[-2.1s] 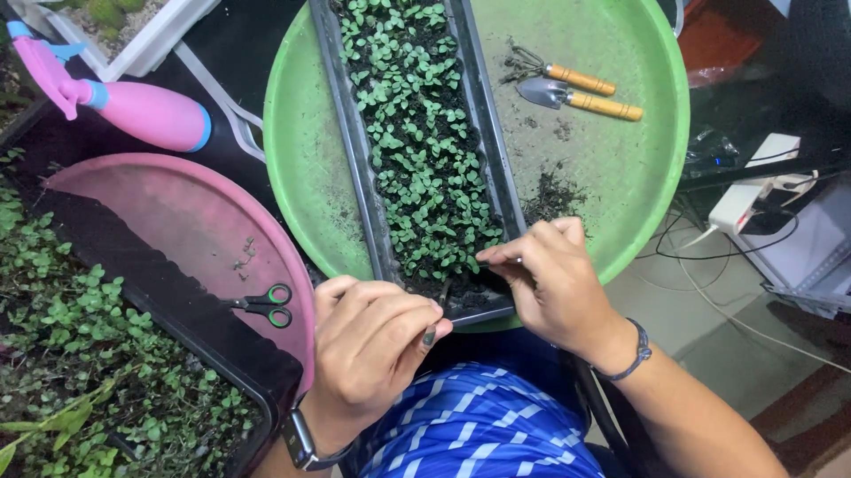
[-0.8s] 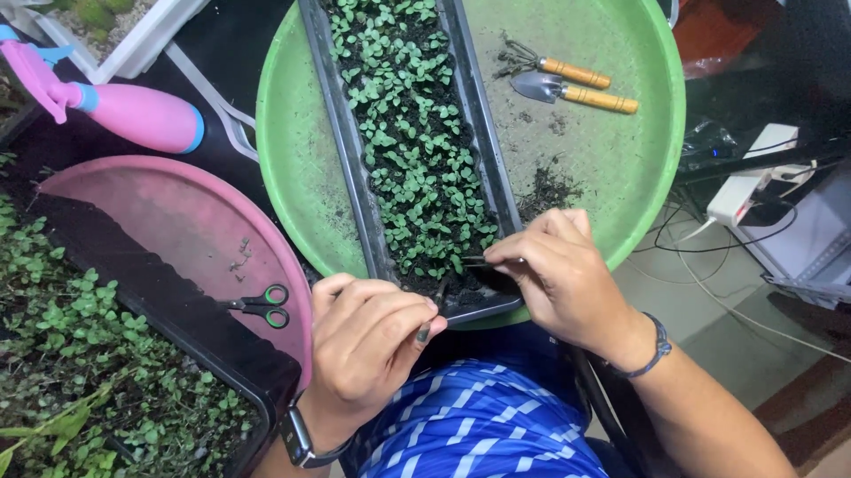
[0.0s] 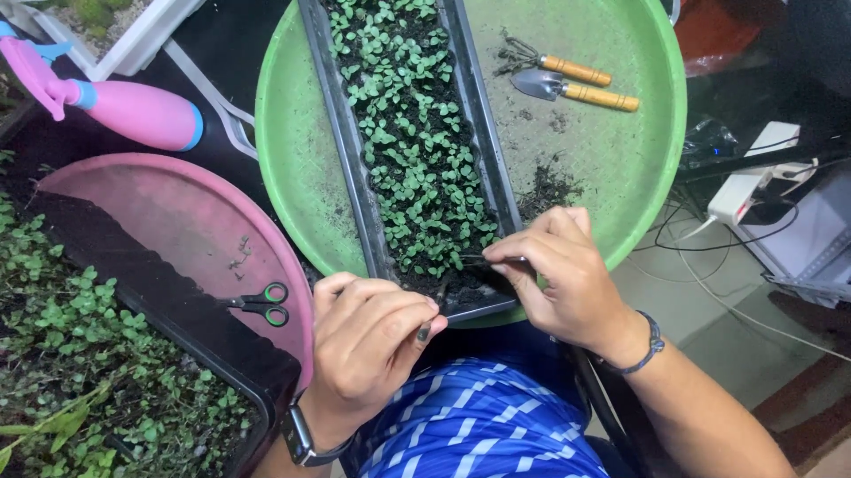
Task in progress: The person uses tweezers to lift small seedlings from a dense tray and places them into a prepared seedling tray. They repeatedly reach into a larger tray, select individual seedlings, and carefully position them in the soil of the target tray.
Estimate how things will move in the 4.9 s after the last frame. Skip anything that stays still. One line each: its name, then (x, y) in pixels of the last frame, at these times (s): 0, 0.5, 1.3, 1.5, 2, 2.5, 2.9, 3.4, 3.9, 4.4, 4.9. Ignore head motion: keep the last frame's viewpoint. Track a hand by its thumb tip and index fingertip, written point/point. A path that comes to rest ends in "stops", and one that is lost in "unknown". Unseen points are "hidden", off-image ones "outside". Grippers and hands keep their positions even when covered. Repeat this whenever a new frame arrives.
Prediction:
metal tweezers: (492, 259) (494, 257) (511, 261) (520, 269) (510, 266) (504, 271) (511, 268) (509, 258) (530, 267) (544, 274) (543, 275)
thin metal poking tool: (429, 319) (427, 319) (414, 314) (408, 301) (398, 292) (406, 293) (402, 295) (403, 290) (408, 301) (450, 289) hidden
left hand: (440, 319)/(432, 314) (438, 319)/(431, 315) (431, 307)/(424, 300) (428, 290)/(419, 289) (431, 272)/(423, 270) (442, 274)/(434, 275) (434, 275)/(426, 273) (437, 271)/(426, 269) (431, 292)/(420, 286) (475, 274)/(473, 269) (490, 268)/(489, 266)
right hand: (496, 260)/(492, 260) (505, 252)/(496, 260) (522, 265)/(516, 261) (524, 273)/(521, 270) (517, 266)/(512, 265) (509, 271)/(504, 278) (515, 271)/(510, 274) (511, 263)/(504, 266) (540, 270)/(536, 271) (548, 277)/(541, 279) (545, 279)/(538, 281)

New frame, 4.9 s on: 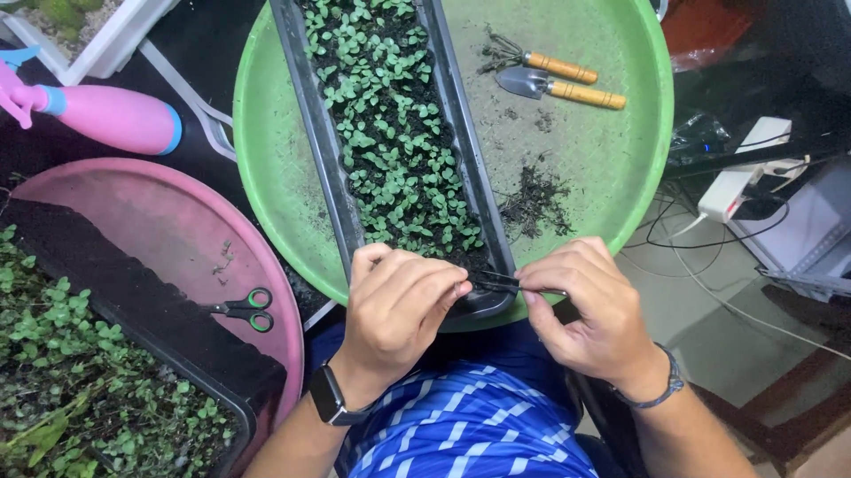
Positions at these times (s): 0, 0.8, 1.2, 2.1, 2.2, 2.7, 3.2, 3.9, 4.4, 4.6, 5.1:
metal tweezers: (521, 284) (515, 283) (515, 282) (577, 258) (570, 236) (498, 197) (496, 189) (519, 153) stops
left hand: (466, 278)/(465, 276) (472, 274)/(468, 271) (470, 270)/(473, 274) (399, 259)/(401, 249) (399, 259)/(399, 249) (403, 258)/(405, 253) (389, 270)/(394, 265) outside outside outside (52, 372)/(34, 378)
right hand: (525, 288)/(518, 289) (521, 292)/(512, 290) (518, 292)/(512, 292) (579, 267)/(586, 267) (574, 256)/(579, 251) (495, 230)/(500, 227) (477, 242)/(491, 194) (218, 374)/(206, 360) (253, 319)/(242, 317) (249, 320)/(235, 320) (281, 292)/(276, 280)

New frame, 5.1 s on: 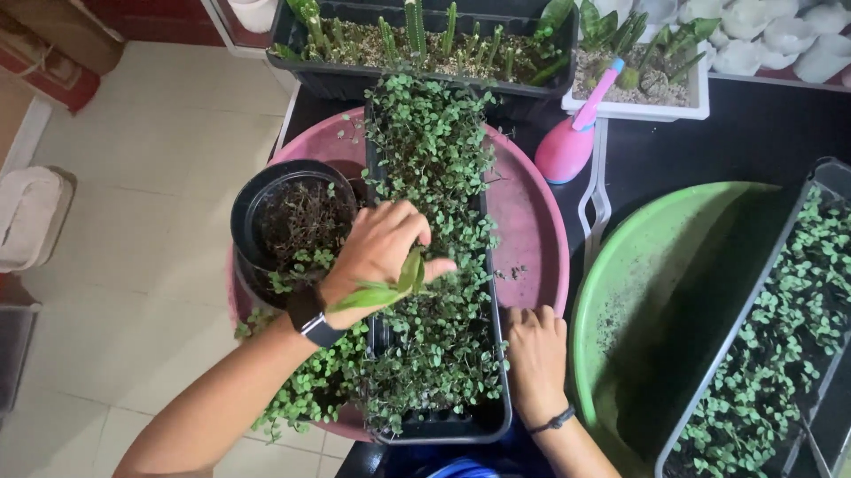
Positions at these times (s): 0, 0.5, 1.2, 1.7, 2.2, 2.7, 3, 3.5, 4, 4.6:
scissors with black and green handles: hidden (520, 302) (521, 307) (518, 303) (518, 304) (531, 294) (532, 288) (486, 231) (453, 203) (451, 200)
small green seedling cutting: hidden hidden hidden hidden hidden hidden (417, 172) (363, 135) (369, 122) (366, 116)
left hand: (453, 269)/(419, 251) (429, 268)/(436, 230) (424, 224)/(432, 202) (440, 217)/(436, 199) (412, 181)/(413, 177) (400, 188)/(414, 166) (397, 185)/(414, 165) (383, 153)/(391, 134) (386, 141)/(391, 124) (382, 133)/(386, 112)
right hand: (512, 329)/(517, 318) (511, 326)/(524, 306) (501, 329)/(516, 317) (499, 330)/(513, 317) (500, 330)/(513, 315) (503, 315)/(524, 301) (502, 310)/(526, 296) (494, 268)/(510, 236) (471, 235)/(476, 201) (474, 235)/(478, 198)

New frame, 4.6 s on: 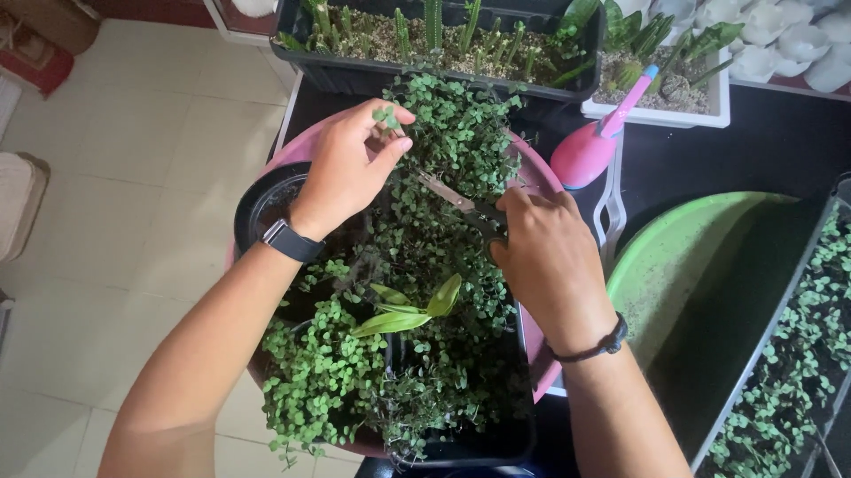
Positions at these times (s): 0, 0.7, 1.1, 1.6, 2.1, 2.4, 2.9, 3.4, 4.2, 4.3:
metal tweezers: (827, 455) (827, 455) (827, 455) (827, 455) (827, 455) (827, 455) (827, 455) (827, 455) outside outside
scissors with black and green handles: (473, 211) (472, 211) (522, 217) (520, 290) (518, 296) (517, 299) stops
small green seedling cutting: (387, 121) (404, 129) (371, 100) (450, 129) (727, 413) (818, 461) outside outside outside outside
left hand: (404, 140)/(409, 118) (421, 147)/(427, 114) (403, 119)/(398, 78) (476, 174)/(453, 80) (685, 429)/(820, 387) (760, 450)/outside outside outside outside outside
right hand: (497, 249)/(503, 210) (493, 245)/(500, 210) (525, 260)/(551, 239) (520, 304)/(525, 304) (540, 337)/(526, 305) (663, 450)/(685, 426) outside outside outside outside

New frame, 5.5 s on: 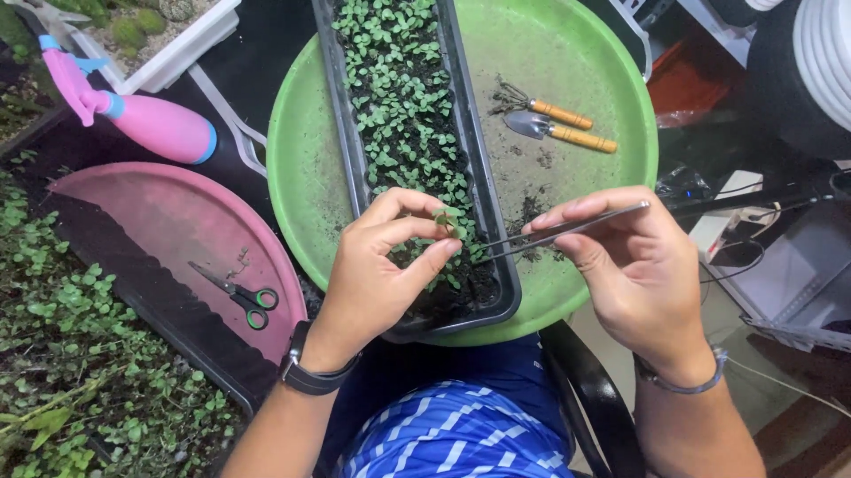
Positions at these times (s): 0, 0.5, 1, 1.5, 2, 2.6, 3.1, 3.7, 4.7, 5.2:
metal tweezers: (561, 231) (587, 274) (571, 258) (564, 253) (564, 257) (549, 257) (559, 253) (566, 240) (562, 264) (518, 273)
small green seedling cutting: (448, 222) (442, 224) (468, 241) (476, 244) (454, 225) (462, 236) (479, 248) (515, 245) (504, 274) (471, 280)
left hand: (454, 242)/(451, 240) (465, 235)/(446, 249) (488, 246)/(466, 261) (494, 252)/(465, 268) (471, 231)/(448, 251) (481, 243)/(454, 261) (480, 267)/(469, 233) (452, 333)/(441, 325) (470, 284)/(468, 283) (463, 322)/(462, 316)
right hand: (562, 234)/(575, 218) (582, 279)/(608, 274) (566, 259)/(581, 258) (559, 253)/(571, 255) (561, 263)/(578, 259) (543, 261)/(555, 257) (553, 252)/(567, 253) (567, 241)/(583, 236) (552, 265)/(564, 262) (520, 268)/(523, 271)

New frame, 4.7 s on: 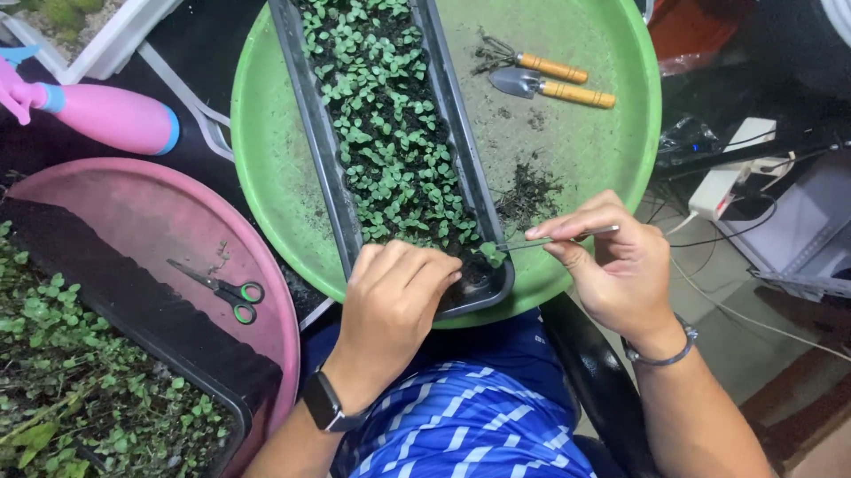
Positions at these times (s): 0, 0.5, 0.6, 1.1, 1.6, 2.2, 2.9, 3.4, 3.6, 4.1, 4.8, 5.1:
metal tweezers: (556, 238) (509, 250) (502, 249) (487, 248) (503, 248) (494, 249) (485, 244) (509, 251) (495, 253) (508, 249) (526, 253) (510, 265)
thin metal poking tool: hidden (449, 292) (446, 294) (436, 305) (436, 301) (438, 303) (442, 301) (441, 288) (444, 284) (426, 286) (436, 276) (438, 275)
small green seedling cutting: (492, 254) (458, 263) (454, 261) (451, 257) (456, 254) (453, 256) (456, 249) (452, 248) (448, 250) (456, 249) stops
left hand: (455, 268)/(452, 267) (445, 314)/(445, 307) (443, 317)/(440, 313) (441, 310)/(437, 309) (441, 305)/(437, 306) (442, 310)/(440, 309) (445, 308)/(442, 304) (440, 303)/(440, 300) (443, 304)/(443, 301) (423, 305)/(421, 301) (439, 285)/(439, 280) (434, 293)/(434, 290)
right hand: (544, 240)/(556, 237) (510, 246)/(512, 249) (504, 246)/(506, 249) (485, 247)/(480, 249) (509, 249)/(501, 250) (490, 246)/(489, 247) (486, 242)/(481, 246) (509, 254)/(512, 254) (495, 259)/(497, 254) (510, 247)/(507, 250) (531, 255)/(532, 255) (521, 260)/(511, 267)

